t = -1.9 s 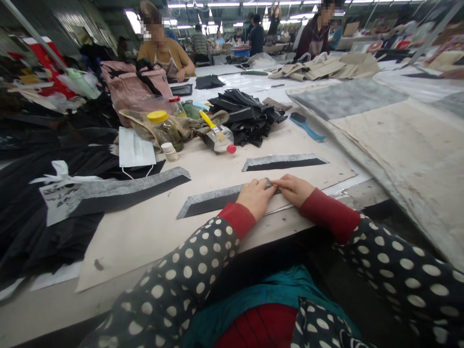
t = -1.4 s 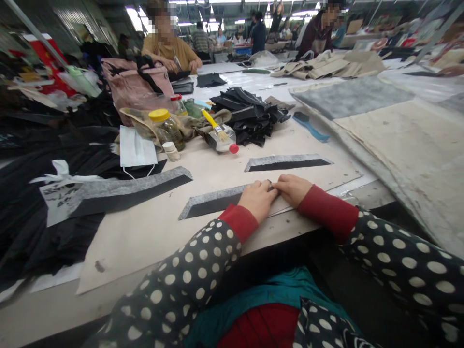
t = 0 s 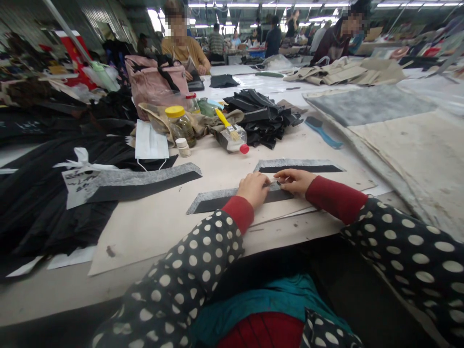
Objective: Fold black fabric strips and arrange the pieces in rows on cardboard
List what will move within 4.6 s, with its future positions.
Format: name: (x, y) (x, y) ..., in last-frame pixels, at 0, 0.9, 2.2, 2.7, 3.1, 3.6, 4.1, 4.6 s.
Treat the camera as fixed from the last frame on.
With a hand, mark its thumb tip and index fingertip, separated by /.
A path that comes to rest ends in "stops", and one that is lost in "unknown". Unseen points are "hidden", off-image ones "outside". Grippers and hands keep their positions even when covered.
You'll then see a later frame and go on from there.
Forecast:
black fabric strip with gray interfacing: (243, 195) (249, 197) (259, 195) (257, 196) (257, 197) (252, 196) (254, 197) (256, 195)
left hand: (268, 189)/(269, 185) (267, 190)/(270, 191) (252, 185)/(258, 184) (250, 187)/(258, 187) (252, 188)/(258, 188) (210, 186)/(214, 180) (208, 190)/(212, 185) (239, 209)/(241, 202)
right hand: (282, 187)/(274, 181) (278, 191)/(277, 192) (272, 189)/(275, 188) (274, 190)/(262, 187) (272, 191)/(262, 189) (273, 189)/(267, 178) (260, 206)/(255, 199) (258, 206)/(256, 203)

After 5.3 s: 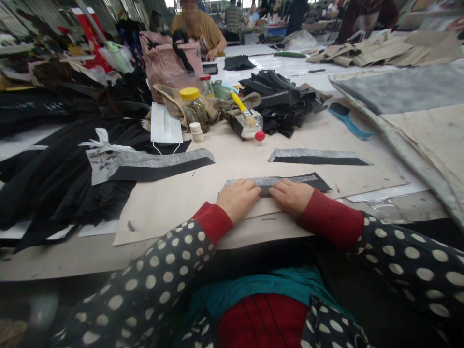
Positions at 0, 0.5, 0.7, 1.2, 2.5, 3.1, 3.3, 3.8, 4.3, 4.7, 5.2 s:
black fabric strip with gray interfacing: (270, 186) (271, 187) (272, 187) (274, 189) (265, 190) (268, 191) (270, 190) (267, 190) (271, 191) (267, 198) (270, 232)
left hand: (259, 198)/(258, 194) (256, 201)/(260, 195) (257, 195)/(259, 195) (265, 184)/(269, 178) (249, 182)/(255, 179) (250, 184)/(254, 185) (244, 185)/(254, 185) (235, 184)/(243, 182) (238, 189)/(242, 184) (234, 192)/(236, 170) (244, 180)/(243, 161)
right hand: (273, 194)/(272, 197) (275, 197)/(274, 198) (284, 182)/(276, 175) (284, 183)/(274, 179) (271, 186)/(275, 183) (266, 188)/(261, 188) (256, 187)/(260, 189) (257, 186)/(245, 183) (246, 189)/(248, 187) (248, 192)/(257, 185) (247, 178)/(248, 175)

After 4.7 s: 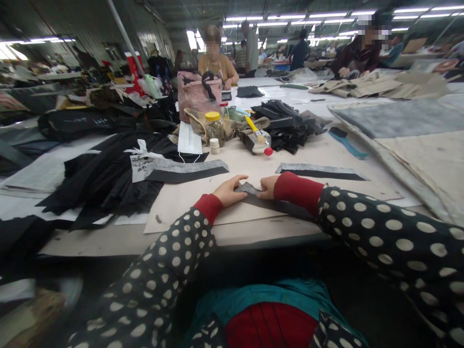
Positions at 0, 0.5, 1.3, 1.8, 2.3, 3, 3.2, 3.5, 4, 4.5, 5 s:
black fabric strip with gray interfacing: (276, 203) (277, 233) (276, 227) (279, 228) (280, 230) (280, 231) (280, 231) (281, 231) (289, 223) (280, 188) (269, 193)
left hand: (247, 195)/(249, 177) (256, 185)/(255, 170) (244, 183)/(250, 183) (243, 186)/(250, 187) (249, 184)/(254, 183) (250, 188)/(259, 186) (252, 187)/(257, 187) (256, 187)/(254, 183) (254, 184)/(250, 186) (251, 187)/(254, 185) (246, 184)/(247, 186)
right hand: (258, 196)/(266, 192) (258, 184)/(258, 182) (259, 186)/(255, 184) (259, 186)/(254, 186) (257, 187)/(254, 187) (267, 184)/(259, 185) (266, 185)/(260, 189) (263, 188)/(262, 186) (261, 190)/(262, 184) (261, 185)/(255, 179) (253, 188)/(249, 182)

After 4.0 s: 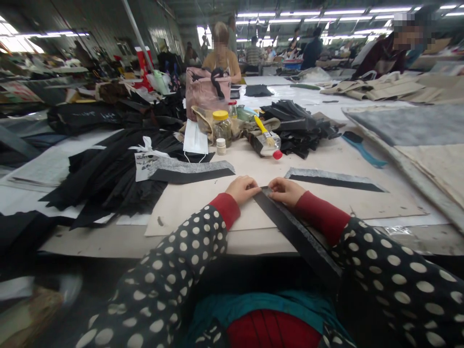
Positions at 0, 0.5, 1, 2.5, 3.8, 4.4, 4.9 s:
black fabric strip with gray interfacing: (297, 235) (288, 196) (276, 200) (282, 196) (291, 194) (287, 193) (274, 193)
left hand: (260, 190)/(256, 191) (258, 193)/(261, 190) (252, 189)/(253, 191) (256, 194)/(252, 193) (254, 202)/(257, 197) (251, 188)/(249, 183) (248, 191)/(244, 185)
right hand: (268, 196)/(269, 190) (268, 191)/(261, 185) (260, 194)/(255, 187) (259, 194)/(259, 189) (265, 210)/(262, 201) (267, 207)/(263, 199) (296, 203)/(296, 191)

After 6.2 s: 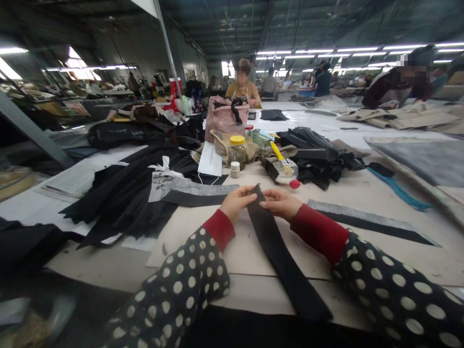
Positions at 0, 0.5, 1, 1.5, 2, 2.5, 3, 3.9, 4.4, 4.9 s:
black fabric strip with gray interfacing: (281, 254) (288, 269) (285, 270) (290, 275) (290, 276) (286, 264) (265, 247) (269, 212) (244, 173) (316, 130)
left hand: (260, 197)/(259, 188) (266, 208)/(268, 197) (266, 208)/(266, 196) (272, 214)/(270, 197) (271, 214)/(268, 195) (264, 202)/(257, 187) (249, 190)/(241, 177) (268, 198)/(265, 201) (236, 178)/(237, 178) (260, 198)/(257, 189)
right hand: (260, 205)/(260, 198) (265, 200)/(267, 206) (266, 206)/(268, 207) (266, 197)/(273, 207) (264, 204)/(270, 208) (266, 196)/(272, 209) (261, 218)/(265, 218) (269, 196)/(271, 197) (272, 194)/(268, 194) (340, 137)/(341, 123)

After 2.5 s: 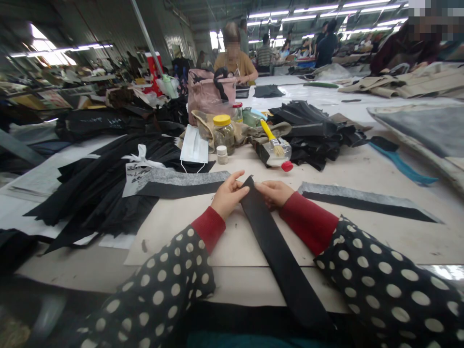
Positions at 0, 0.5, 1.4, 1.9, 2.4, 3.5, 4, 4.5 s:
black fabric strip with gray interfacing: (276, 251) (254, 235) (257, 199) (228, 158) (307, 104) (308, 112) stops
black fabric strip with gray interfacing: (366, 201) (366, 201) (366, 201) (366, 201) (366, 201) (356, 199) (388, 229) (410, 260)
left hand: (251, 189)/(244, 172) (233, 177)/(225, 162) (254, 184)/(253, 188) (215, 164)/(220, 164) (247, 184)/(245, 175) (259, 210)/(265, 208) (272, 221)/(277, 214) (352, 220)/(351, 217)
right hand: (253, 182)/(260, 196) (246, 207)/(253, 206) (255, 182)/(259, 183) (258, 179)/(255, 179) (339, 106)/(342, 89) (399, 224)/(395, 216) (434, 282)/(431, 273) outside/(453, 298)

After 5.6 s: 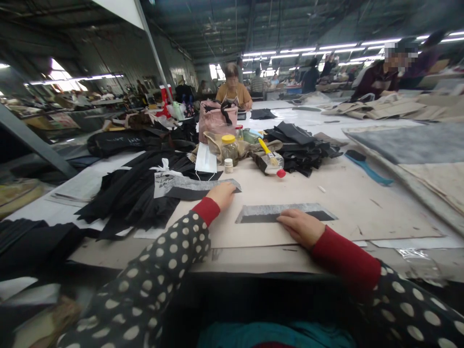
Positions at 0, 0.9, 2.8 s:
black fabric strip with gray interfacing: (283, 213) (256, 219) (256, 219)
right hand: (285, 225)/(277, 223) (244, 199)/(239, 196) (224, 184)/(218, 205)

